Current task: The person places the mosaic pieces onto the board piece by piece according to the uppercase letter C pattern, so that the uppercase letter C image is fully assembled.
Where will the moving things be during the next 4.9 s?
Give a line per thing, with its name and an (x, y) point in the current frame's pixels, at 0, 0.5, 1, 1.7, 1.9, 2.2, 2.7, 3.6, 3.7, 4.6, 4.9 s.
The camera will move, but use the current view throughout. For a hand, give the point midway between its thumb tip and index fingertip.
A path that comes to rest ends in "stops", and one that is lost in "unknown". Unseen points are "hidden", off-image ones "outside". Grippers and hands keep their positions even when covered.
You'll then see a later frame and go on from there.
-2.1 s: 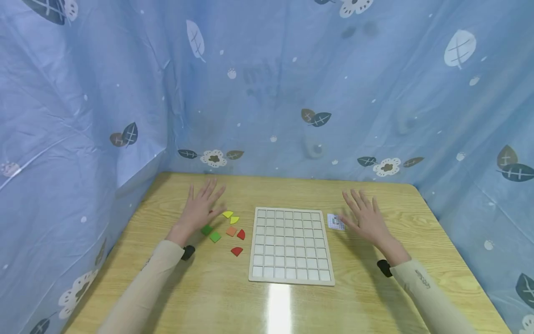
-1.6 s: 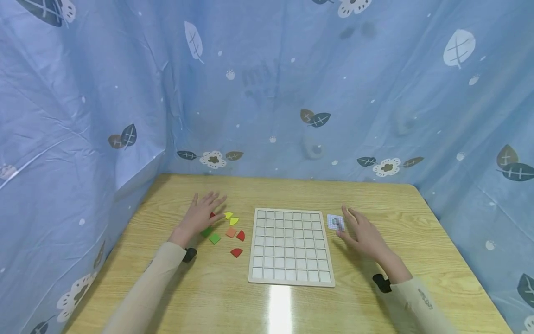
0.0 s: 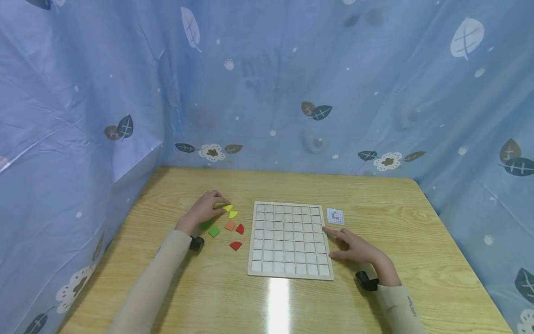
yellow quarter-circle tile: (228, 208) (228, 207) (234, 208) (247, 212) (252, 213) (260, 215) (270, 215) (279, 214) stops
left hand: (228, 209) (229, 209) (235, 210) (249, 214) (254, 215) (261, 217) (272, 218) (281, 217) stops

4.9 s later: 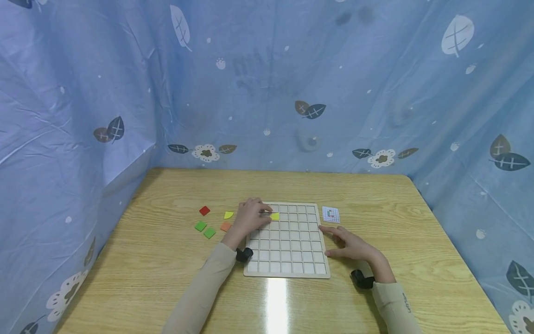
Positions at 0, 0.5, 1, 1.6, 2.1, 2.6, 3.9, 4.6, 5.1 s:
red square tile: (204, 211) (204, 211) (204, 211) (204, 211) (204, 211) (204, 210) (219, 212) (239, 212) (249, 212)
left hand: (273, 216) (261, 214) (247, 211) (222, 209) (206, 210) (202, 212) (218, 214) (239, 215) (250, 214)

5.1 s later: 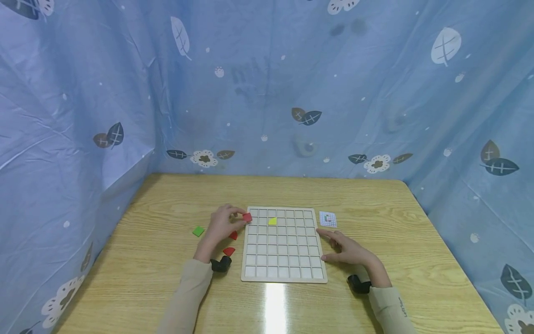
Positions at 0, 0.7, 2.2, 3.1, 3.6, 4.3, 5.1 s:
red square tile: (247, 217) (263, 219) (282, 221) stops
left hand: (247, 219) (263, 221) (283, 223) (276, 221) (265, 219) (243, 217) (226, 220)

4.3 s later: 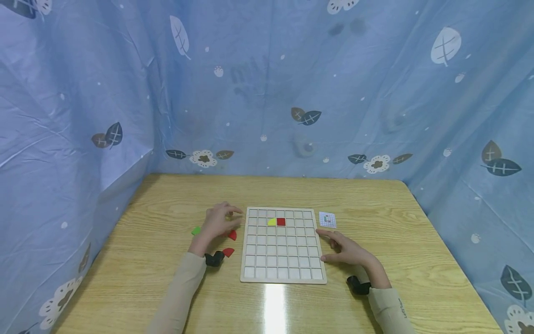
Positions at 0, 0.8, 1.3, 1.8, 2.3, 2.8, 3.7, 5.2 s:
yellow quarter-circle tile: (225, 220) (225, 220) (225, 220) (226, 218) (236, 218) (248, 219) (269, 222) (288, 223)
left hand: (243, 218) (225, 220) (224, 222) (225, 221) (236, 221) (248, 223) (271, 226) (290, 223)

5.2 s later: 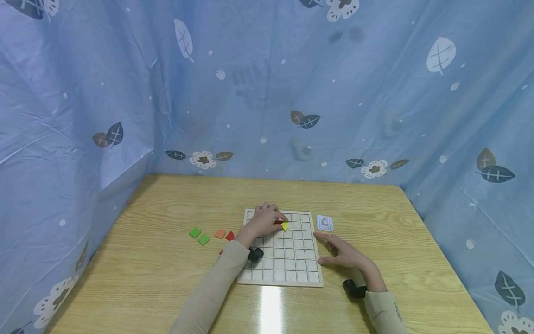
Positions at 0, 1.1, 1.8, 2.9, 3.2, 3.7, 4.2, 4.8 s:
left hand: (287, 225) (288, 225) (279, 225) (249, 229) (239, 230) (214, 234) (198, 236) (194, 233)

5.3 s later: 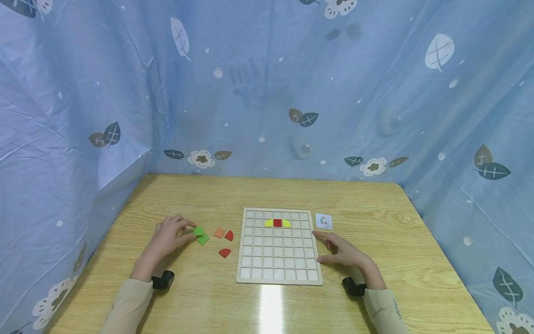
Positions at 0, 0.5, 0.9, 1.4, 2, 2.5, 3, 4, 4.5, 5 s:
green square tile: (199, 231) (212, 232) (223, 235) (238, 234) (255, 234) (264, 231) stops
left hand: (196, 233) (210, 235) (221, 237) (237, 236) (255, 236) (264, 232) (268, 231) (268, 233) (261, 235) (245, 237)

